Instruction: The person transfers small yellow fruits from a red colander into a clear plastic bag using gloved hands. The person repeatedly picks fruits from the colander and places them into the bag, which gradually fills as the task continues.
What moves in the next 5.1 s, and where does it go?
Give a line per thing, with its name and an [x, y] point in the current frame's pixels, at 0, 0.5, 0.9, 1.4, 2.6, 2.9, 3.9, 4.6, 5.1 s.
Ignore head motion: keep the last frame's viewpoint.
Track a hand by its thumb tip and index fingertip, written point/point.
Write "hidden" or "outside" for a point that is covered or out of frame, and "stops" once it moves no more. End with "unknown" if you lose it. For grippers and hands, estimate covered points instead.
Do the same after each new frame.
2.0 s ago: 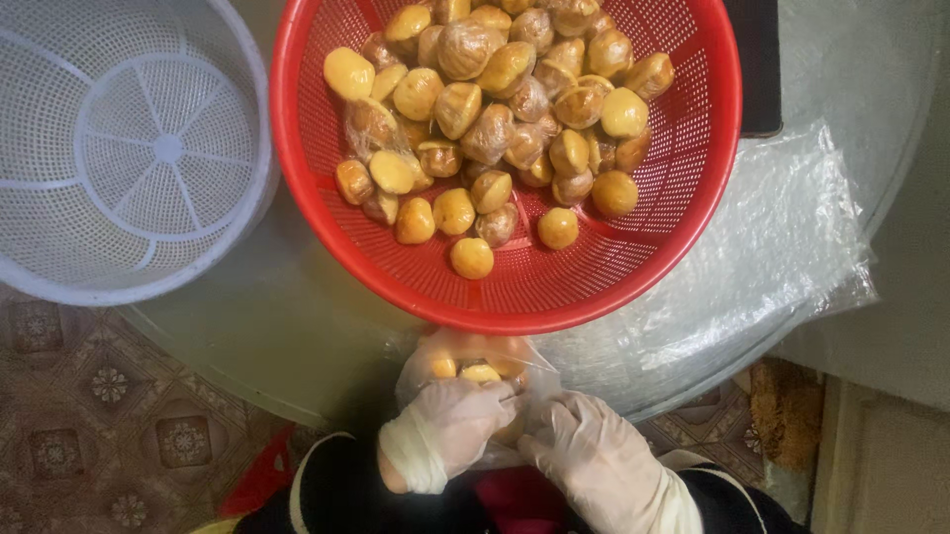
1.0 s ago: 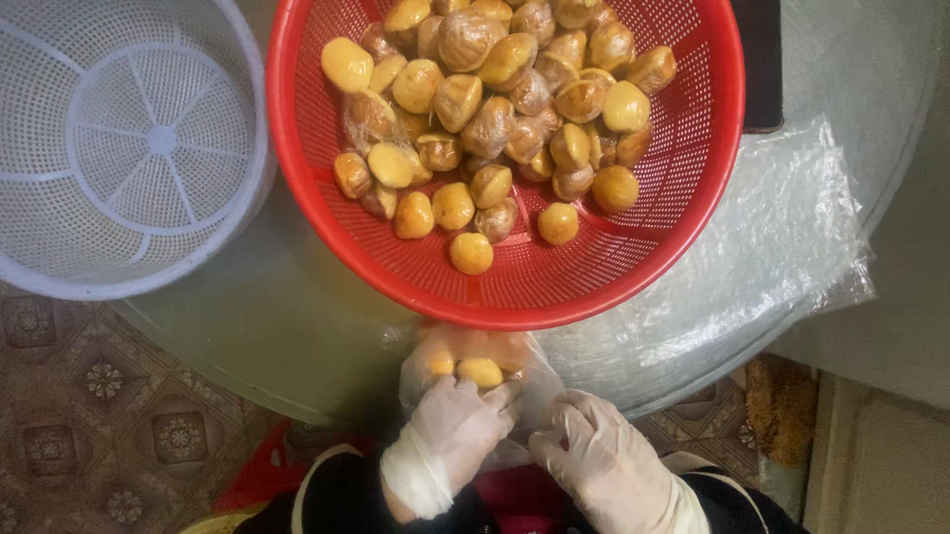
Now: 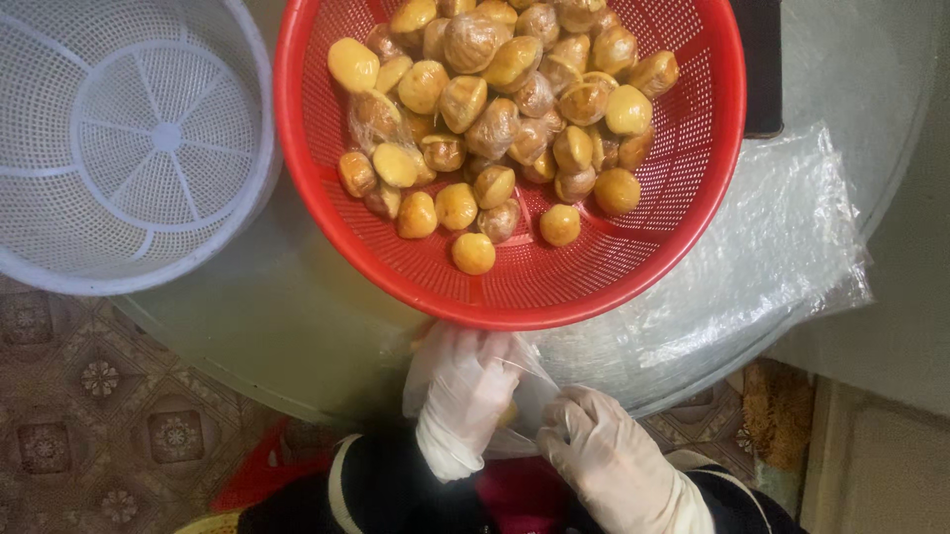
clear plastic bag of yellow fruits: [487, 380] [488, 379] [487, 382] [484, 384] [484, 404] [475, 383] [480, 388] stops
small round yellow fruit: [560, 224] [560, 224] [560, 224] [560, 224] [532, 375] [521, 437] [521, 399] [524, 384] [528, 386]
left hand: [515, 369]/[517, 344] [512, 363]/[513, 332] [514, 389]/[515, 359] [506, 400]/[511, 373] [571, 263]/[584, 242] [522, 460]/[533, 414] [511, 397]/[521, 372] [509, 407]/[519, 375] [511, 403]/[515, 364]
right hand: [559, 462]/[543, 436] [560, 454]/[536, 430] [547, 446]/[543, 414] [561, 423]/[538, 382] [544, 427]/[521, 382] [558, 422]/[533, 372] [556, 434]/[537, 379] [558, 446]/[539, 406] [558, 450]/[541, 415]

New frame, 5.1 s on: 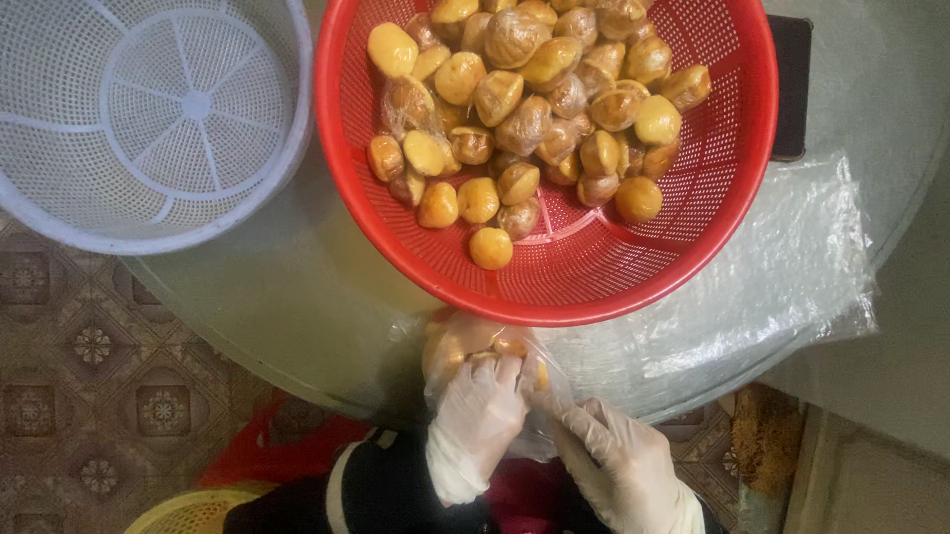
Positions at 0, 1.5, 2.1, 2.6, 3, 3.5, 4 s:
clear plastic bag of yellow fruits: [494, 375] [501, 390] [507, 391] [503, 393] [504, 399] [509, 396] [512, 395]
left hand: [517, 392]/[525, 354] [442, 388]/[444, 340] [434, 385]/[452, 335] [443, 398]/[448, 332] [443, 406]/[447, 348] [434, 421]/[455, 353] [430, 406]/[452, 351]
right hand: [564, 440]/[551, 404] [581, 412]/[542, 360] [530, 460]/[511, 433] [547, 464]/[515, 454] [577, 412]/[542, 356] [592, 409]/[562, 363] [592, 403]/[564, 366]

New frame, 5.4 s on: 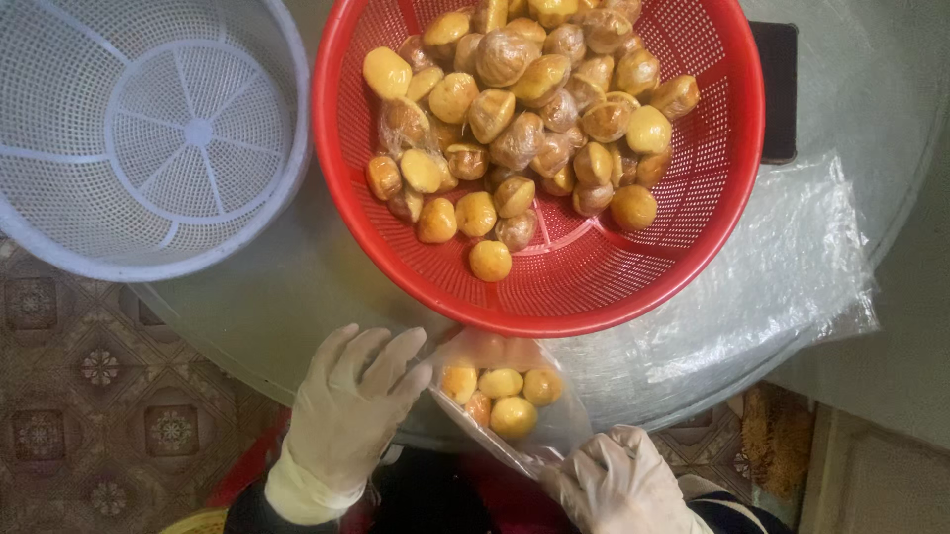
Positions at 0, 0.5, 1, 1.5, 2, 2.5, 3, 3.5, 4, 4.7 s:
clear plastic bag of yellow fruits: [508, 398] [501, 406] [509, 406] [514, 407] [518, 403] [526, 403] [521, 405] [521, 407] [519, 411] [517, 425]
small yellow-brown fruit: [592, 163] [592, 163] [592, 163] [592, 163] [592, 163] [607, 148] [590, 208] [593, 237] [586, 238] hidden
left hand: [405, 400]/[421, 365] [472, 481]/[487, 430] [448, 488]/[456, 446] [472, 466]/[466, 424] [434, 423]/[469, 364] [473, 422]/[472, 368] [474, 422]/[468, 369] [443, 424]/[472, 371] [469, 431]/[473, 375] [444, 455]/[454, 389]
right hand: [575, 496]/[552, 469] [564, 430]/[533, 383] [587, 412]/[546, 353] [581, 417]/[543, 359] [589, 419]/[545, 349] [624, 214]/[576, 175] [588, 210]/[584, 173] [577, 248]/[597, 200] [570, 248]/[575, 211] [565, 245]/[580, 238]

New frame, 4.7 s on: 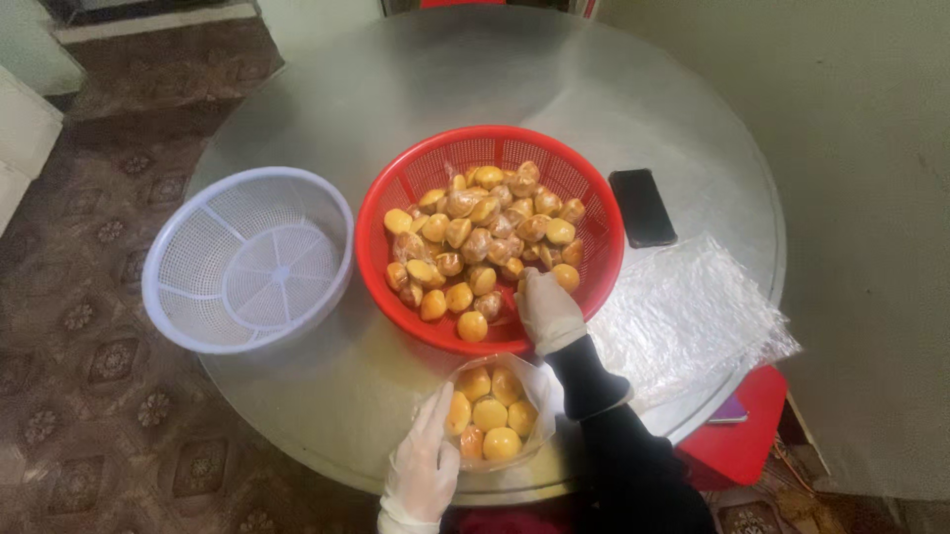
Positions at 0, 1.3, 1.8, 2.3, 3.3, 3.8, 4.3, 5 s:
clear plastic bag of yellow fruits: [496, 414] [503, 432] [501, 427] [500, 423] [477, 395] stops
small yellow-brown fruit: hidden [521, 299] [513, 293] [510, 293] [492, 381] [467, 402] [470, 426] [467, 420]
left hand: [443, 445]/[446, 387] [444, 449]/[467, 400] [448, 453]/[467, 403] [445, 448]/[463, 396] [445, 425]/[453, 369] stops
right hand: [518, 290]/[528, 285] [521, 311]/[516, 286] [512, 312]/[512, 279] [508, 307]/[509, 273] [497, 406]/[481, 358] [477, 421]/[453, 385] [483, 438]/[458, 412] [491, 411]/[472, 380]

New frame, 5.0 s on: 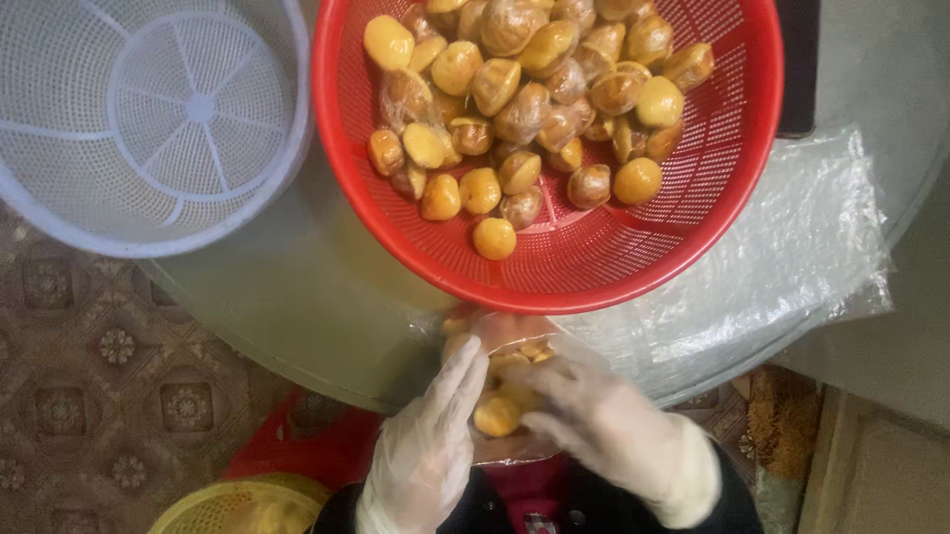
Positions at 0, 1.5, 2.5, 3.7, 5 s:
small round golden fruit: [637, 181] [599, 202] hidden [480, 398] [480, 398]
small orange-brown fruit: [589, 185] [589, 185] [589, 185] [589, 185] [588, 379]
left hand: [460, 430]/[476, 358] [470, 421]/[469, 353] [458, 439]/[467, 354] [471, 424]/[470, 358] [459, 402]/[475, 344]
right hand: [530, 425]/[507, 375] [592, 222]/[580, 186] [474, 404]/[477, 370] [612, 301]/[597, 279] [630, 396]/[561, 365]

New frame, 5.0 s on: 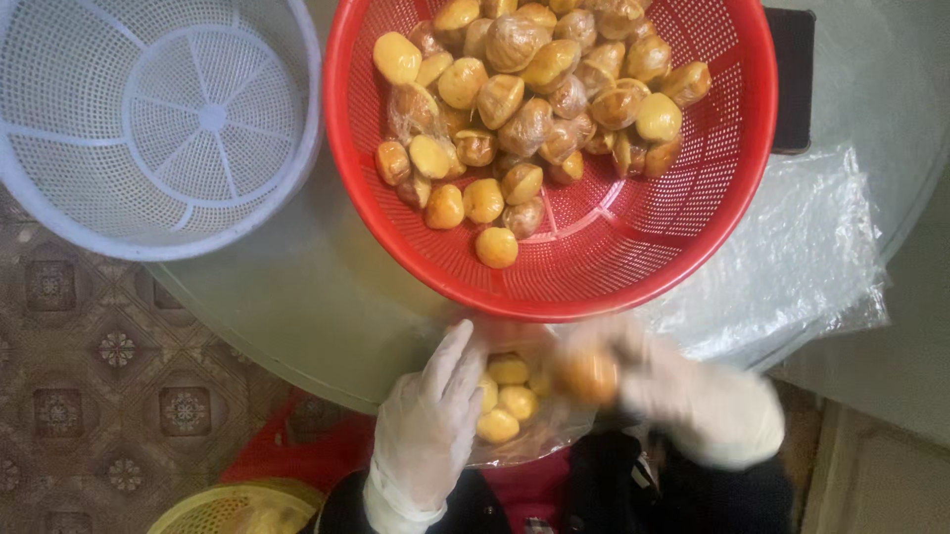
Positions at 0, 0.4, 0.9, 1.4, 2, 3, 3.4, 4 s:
small orange-brown fruit: [588, 375] [513, 386] [501, 365] [497, 349] [492, 355] stops
left hand: [461, 400]/[477, 342] [461, 400]/[482, 344] [459, 404]/[483, 344] [468, 391]/[480, 339] [473, 394]/[478, 332] [474, 396]/[496, 347] [480, 390]/[485, 338] [450, 396]/[477, 346]
right hand: [628, 390]/[561, 362] [517, 404]/[500, 369] [499, 385]/[503, 346] [494, 363]/[504, 329] [486, 370]/[498, 334] [579, 400]/[555, 365] [561, 415]/[544, 362] [586, 438]/[550, 379]

